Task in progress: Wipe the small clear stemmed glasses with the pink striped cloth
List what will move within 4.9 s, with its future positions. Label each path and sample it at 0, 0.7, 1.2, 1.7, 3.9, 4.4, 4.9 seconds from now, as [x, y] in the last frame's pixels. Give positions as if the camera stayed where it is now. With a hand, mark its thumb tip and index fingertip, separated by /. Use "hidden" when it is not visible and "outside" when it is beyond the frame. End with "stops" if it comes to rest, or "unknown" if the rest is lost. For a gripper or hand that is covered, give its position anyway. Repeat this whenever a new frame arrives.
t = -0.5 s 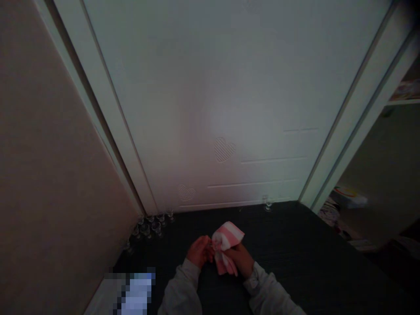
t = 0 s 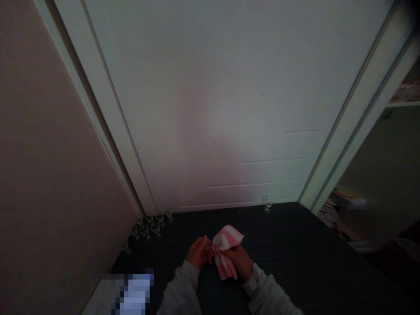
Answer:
pink striped cloth: [226, 248] [225, 242] [227, 237] [220, 233] [222, 241] stops
small clear stemmed glass: [212, 247] [210, 241] [210, 239] [205, 237] [216, 246] stops
left hand: [208, 235]/[210, 243] [202, 235]/[203, 237] [201, 234]/[201, 236] [196, 233]/[197, 234] [221, 259]/[219, 245] [221, 257]/[217, 242] [220, 255]/[217, 242]
right hand: [219, 248]/[217, 243] [226, 237]/[221, 231] [234, 233]/[226, 231] [223, 246]/[222, 239] [221, 248]/[219, 241] unknown

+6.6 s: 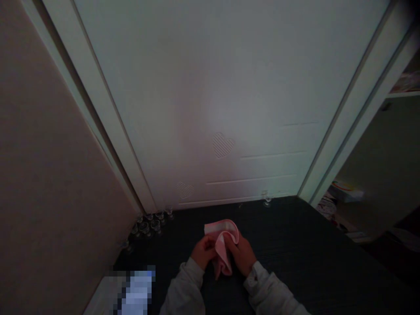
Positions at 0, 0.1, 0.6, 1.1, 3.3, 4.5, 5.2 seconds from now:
left hand: [222, 250]/[217, 244] [222, 249]/[216, 244] [222, 249]/[217, 245] [218, 243]/[214, 237] [214, 240]/[213, 229] [219, 244]/[216, 227] [218, 245]/[217, 227]
right hand: [226, 235]/[222, 234] [228, 233]/[224, 232] [231, 231]/[223, 229] [232, 231]/[225, 226] [226, 235]/[220, 229] [224, 242]/[218, 229] [225, 245]/[216, 234]

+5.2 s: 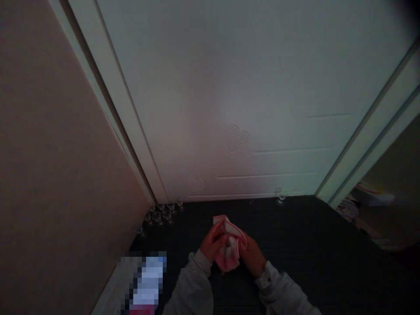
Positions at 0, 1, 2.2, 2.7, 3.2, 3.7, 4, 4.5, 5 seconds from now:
left hand: [227, 238]/[226, 221] [228, 237]/[227, 223] [227, 235]/[226, 225] [226, 234]/[226, 225] [228, 237]/[227, 227] [228, 238]/[228, 228] [228, 237]/[228, 228] [219, 227]/[223, 227] [218, 226]/[221, 233]
right hand: [234, 239]/[225, 228] [237, 237]/[230, 228] [234, 236]/[228, 226] [233, 238]/[227, 227] [235, 239]/[228, 228] [232, 242]/[226, 235] [233, 242]/[227, 237] [232, 240]/[227, 240] [231, 244]/[225, 241]

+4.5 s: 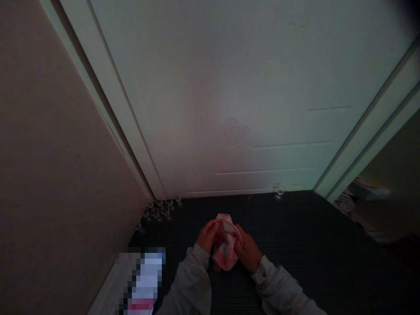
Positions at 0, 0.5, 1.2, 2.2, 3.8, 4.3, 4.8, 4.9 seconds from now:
right hand: [231, 235]/[226, 235] [230, 239]/[224, 236] [232, 232]/[224, 222] [231, 236]/[226, 231] unknown

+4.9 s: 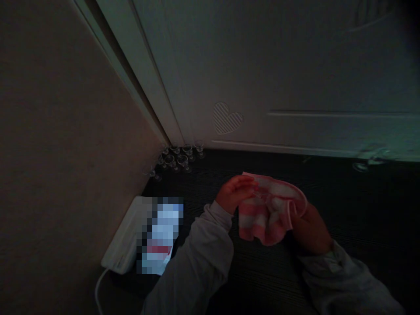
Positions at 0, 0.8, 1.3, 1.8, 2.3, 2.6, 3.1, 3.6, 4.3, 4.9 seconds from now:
pink striped cloth: [270, 208] [279, 211] [272, 211] [275, 212] [272, 211] [277, 212] [275, 214] [274, 215] [273, 211] [269, 212]
left hand: [259, 191]/[254, 182] [264, 191]/[259, 180] [264, 196]/[260, 182] [264, 188]/[260, 183] [261, 188]/[257, 181] [266, 194]/[260, 183] [266, 195]/[262, 183] [262, 194]/[257, 179] [264, 194]/[254, 187] [272, 206]/[262, 197]
right hand: [283, 201]/[274, 189] [310, 201]/[278, 186] [292, 198]/[272, 187] [284, 203]/[271, 184] [286, 199]/[274, 184] [287, 201]/[274, 195] [286, 202]/[273, 186] [290, 199]/[275, 188] [277, 201]/[282, 183] [277, 201]/[276, 189]

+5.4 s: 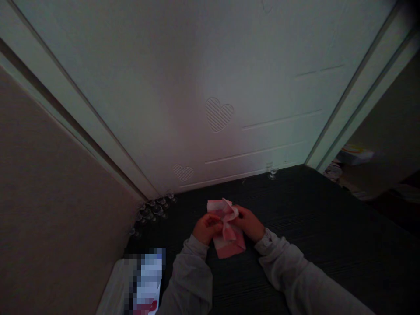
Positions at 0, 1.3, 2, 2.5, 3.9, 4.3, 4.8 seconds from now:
pink striped cloth: [226, 228] [226, 229] [225, 227] [227, 222] [230, 215] [230, 217] [228, 227]
small clear stemmed glass: [220, 221] [219, 221] [219, 219] [222, 216] [221, 214] [222, 213] [221, 218]
left hand: [223, 226]/[219, 220] [221, 225]/[217, 222] [221, 223]/[218, 218] [221, 222]/[220, 213] [217, 217]/[217, 213] [219, 220]/[219, 215] [223, 226]/[220, 220]
right hand: [228, 220]/[226, 215] [227, 221]/[225, 218] [228, 215]/[226, 212] [229, 213]/[226, 209] [238, 204]/[231, 201] [246, 199]/[233, 203] [229, 213]/[228, 208]

